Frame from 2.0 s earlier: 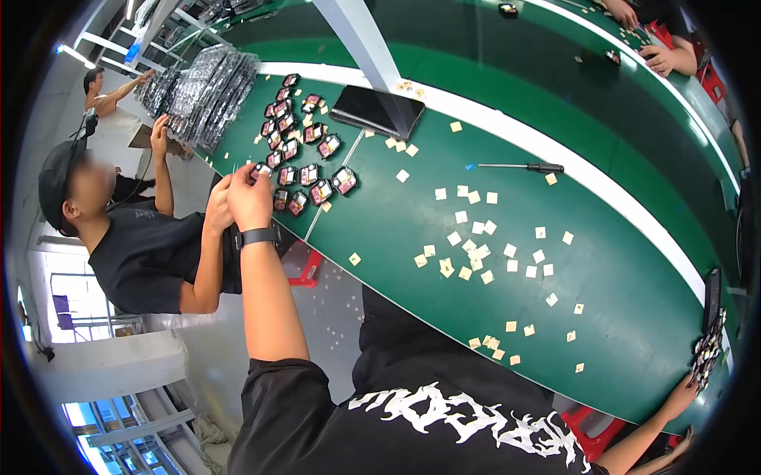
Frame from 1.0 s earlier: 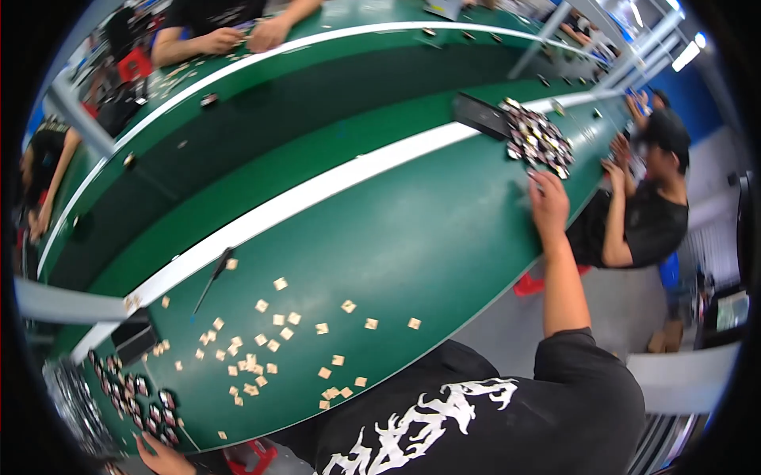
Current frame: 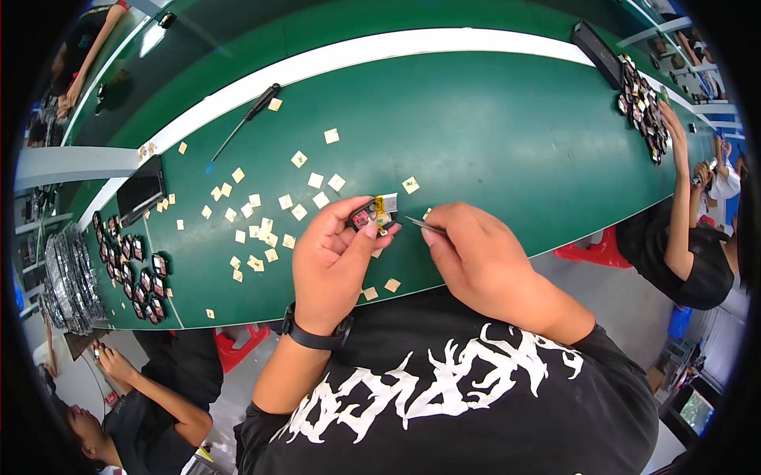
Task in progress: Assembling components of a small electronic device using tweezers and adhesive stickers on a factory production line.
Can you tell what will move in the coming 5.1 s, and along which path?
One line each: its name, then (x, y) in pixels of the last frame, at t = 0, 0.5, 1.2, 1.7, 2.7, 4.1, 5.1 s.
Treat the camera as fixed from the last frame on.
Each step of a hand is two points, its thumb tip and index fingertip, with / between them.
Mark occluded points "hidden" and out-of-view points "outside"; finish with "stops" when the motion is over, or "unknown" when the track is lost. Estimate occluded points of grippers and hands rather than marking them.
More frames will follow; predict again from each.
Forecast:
metal tweezers: (424, 226) (395, 221) (403, 236) (424, 220) (422, 195) (450, 283) (391, 317)
black device housing with red circuit board: (371, 216) (376, 214) (368, 217) (367, 218) (370, 218) (365, 282) (367, 289)
left hand: (371, 225)/(371, 195) (374, 223)/(374, 196) (366, 221)/(371, 200) (369, 224)/(366, 208) (373, 232)/(369, 206) (350, 296)/(365, 243) (341, 285)/(367, 250)
right hand: (430, 239)/(432, 226) (419, 236)/(418, 232) (410, 229)/(394, 208) (395, 224)/(392, 215) (378, 214)/(382, 209) (435, 308)/(450, 279) (423, 306)/(413, 290)

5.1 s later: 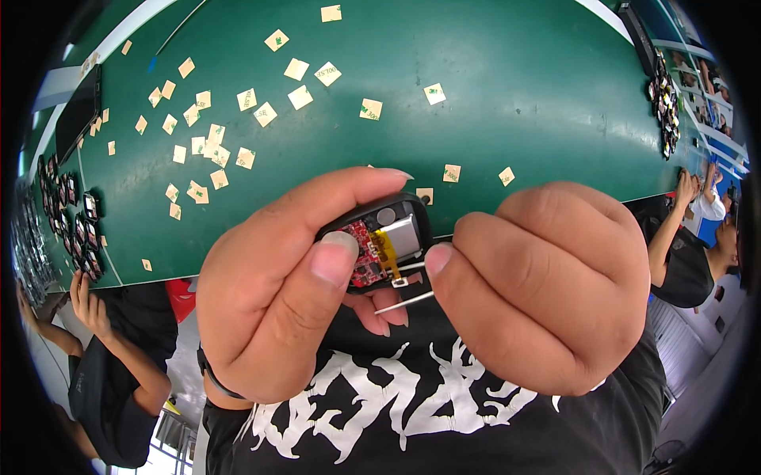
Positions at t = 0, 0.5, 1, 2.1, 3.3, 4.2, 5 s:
metal tweezers: (410, 292) (409, 292) (412, 302) (439, 302) (337, 321) hidden (634, 93)
black device housing with red circuit board: (378, 243) (377, 245) (382, 254) (392, 255) (313, 296) hidden hidden
left hand: (340, 239)/(373, 176) (342, 238)/(364, 182) (349, 252)/(377, 196) (367, 275)/(390, 201) (295, 325)/(326, 242) (75, 265)/(76, 261) (84, 230)/(87, 227)
right hand: (457, 273)/(460, 252) (460, 270)/(453, 261) (461, 277)/(454, 272) (486, 282)/(491, 265) (412, 316)/(377, 305) (604, 138)/(602, 141) (643, 104)/(643, 107)

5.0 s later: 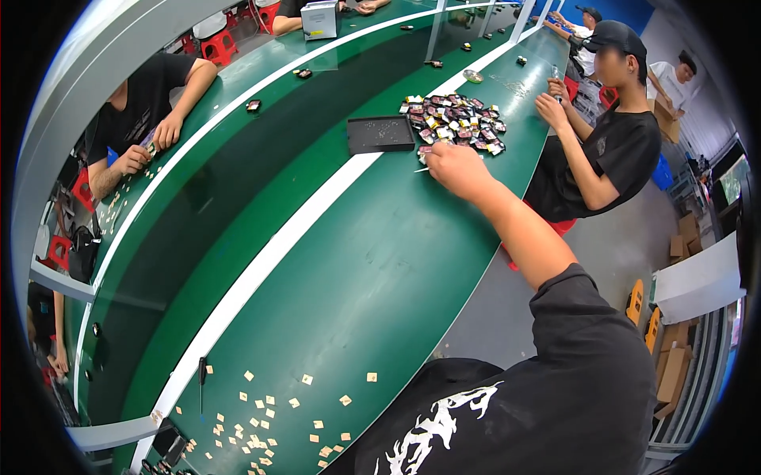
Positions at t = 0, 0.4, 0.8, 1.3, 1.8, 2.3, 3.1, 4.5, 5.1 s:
metal tweezers: (422, 170) (426, 296) (354, 425) (308, 416) (306, 407) (307, 400) (321, 403) (288, 383) hidden
black device housing with red circuit board: (426, 154) (386, 270) (316, 416) (292, 411) (294, 413) (289, 416) (289, 414) (288, 413) outside
tan square sticker backing: hidden hidden hidden hidden hidden hidden (316, 406) (276, 381) hidden
left hand: outside (303, 413)/(303, 387) (306, 413)/(310, 388) (292, 415)/(278, 399) (289, 420)/(280, 401) (285, 422)/(277, 403) (291, 420)/(276, 408) (288, 420)/(275, 403) outside/(217, 473)
right hand: (434, 165)/(437, 165) (414, 279)/(409, 270) (356, 406)/(336, 403) (327, 417)/(322, 411) (333, 410)/(314, 404) (318, 410)/(305, 400) (312, 416)/(306, 410) (291, 410)/(293, 400) (411, 208)/(417, 203)

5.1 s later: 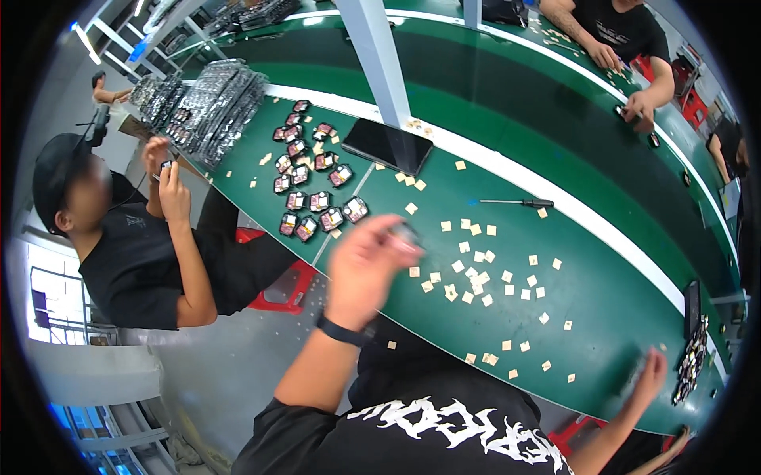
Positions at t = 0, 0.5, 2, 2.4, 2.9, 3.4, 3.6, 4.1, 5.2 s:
metal tweezers: hidden hidden hidden hidden (559, 332) (547, 330) (549, 335) (553, 351) (562, 351)
black device housing with red circuit board: hidden hidden (683, 357) (557, 329) (532, 315) (540, 326) (535, 332) stops
left hand: (399, 242)/(399, 221) (254, 184)/(256, 173) (383, 226)/(376, 212) (552, 325)/(563, 310) (532, 325)/(545, 302) (536, 333)/(555, 312) (538, 335)/(553, 304) (537, 340)/(552, 326) (532, 340)/(547, 323)
right hand: (651, 355)/(651, 357) (669, 377)/(677, 378) (676, 360)/(678, 367) (553, 352)/(562, 343) (558, 343)/(566, 345) (555, 345)/(560, 343) (554, 352)/(561, 345) (558, 354)/(560, 336) (543, 345)/(547, 342)

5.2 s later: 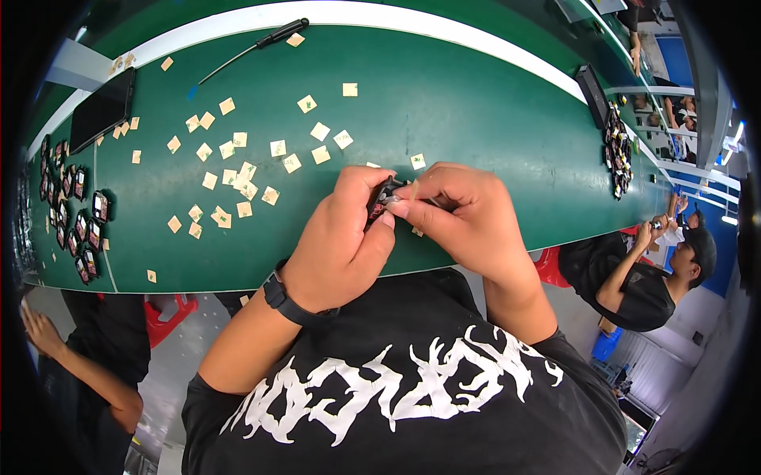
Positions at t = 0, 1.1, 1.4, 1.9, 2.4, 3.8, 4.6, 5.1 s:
metal tweezers: (435, 203) (428, 176) hidden hidden hidden (443, 240) hidden hidden
black device housing with red circuit board: (384, 199) (381, 202) (388, 199) (394, 195) (391, 198) (283, 231) (80, 271) (72, 260)
left hand: (378, 211)/(386, 178) (384, 213)/(393, 181) (376, 222)/(399, 171) (382, 216)/(401, 170) (379, 230)/(393, 161) (267, 233)/(283, 193) (74, 269)/(69, 264) (67, 263)/(66, 266)
right hand: (400, 209)/(404, 202) (405, 198)/(414, 199) (582, 158)/(590, 159) (589, 143)/(598, 142) (574, 155)/(577, 157) (464, 227)/(467, 212) (604, 165)/(608, 161) (581, 176)/(587, 167)

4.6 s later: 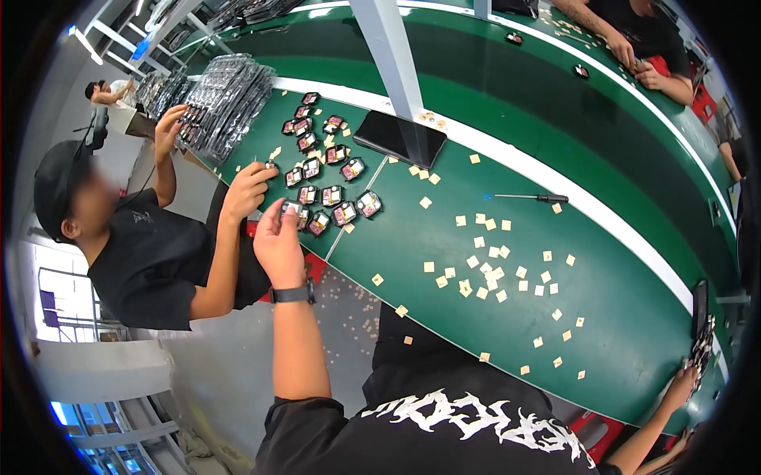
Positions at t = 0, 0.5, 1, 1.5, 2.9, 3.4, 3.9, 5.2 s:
metal tweezers: hidden hidden (505, 356) (542, 325) (527, 311) (528, 319) (543, 318) (547, 326)
black device housing with red circuit board: (293, 214) (276, 195) hidden hidden hidden hidden hidden hidden
black device housing with red circuit board: hidden (668, 364) (517, 312) (515, 297) (519, 301) (516, 295) (516, 298) (520, 300)
left hand: (291, 209)/(284, 199) (271, 193)/(264, 193) (509, 312)/(524, 289) (516, 303)/(524, 281) (512, 297)/(524, 281) (517, 299)/(526, 282) (517, 300)/(520, 289) (516, 304)/(520, 292)
right hand: (684, 373)/(689, 370) (661, 372)/(667, 366) (530, 342)/(529, 332) (541, 332)/(551, 329) (528, 320)/(538, 319) (533, 320)/(535, 300) (528, 309)/(531, 300) (529, 325)/(532, 323)

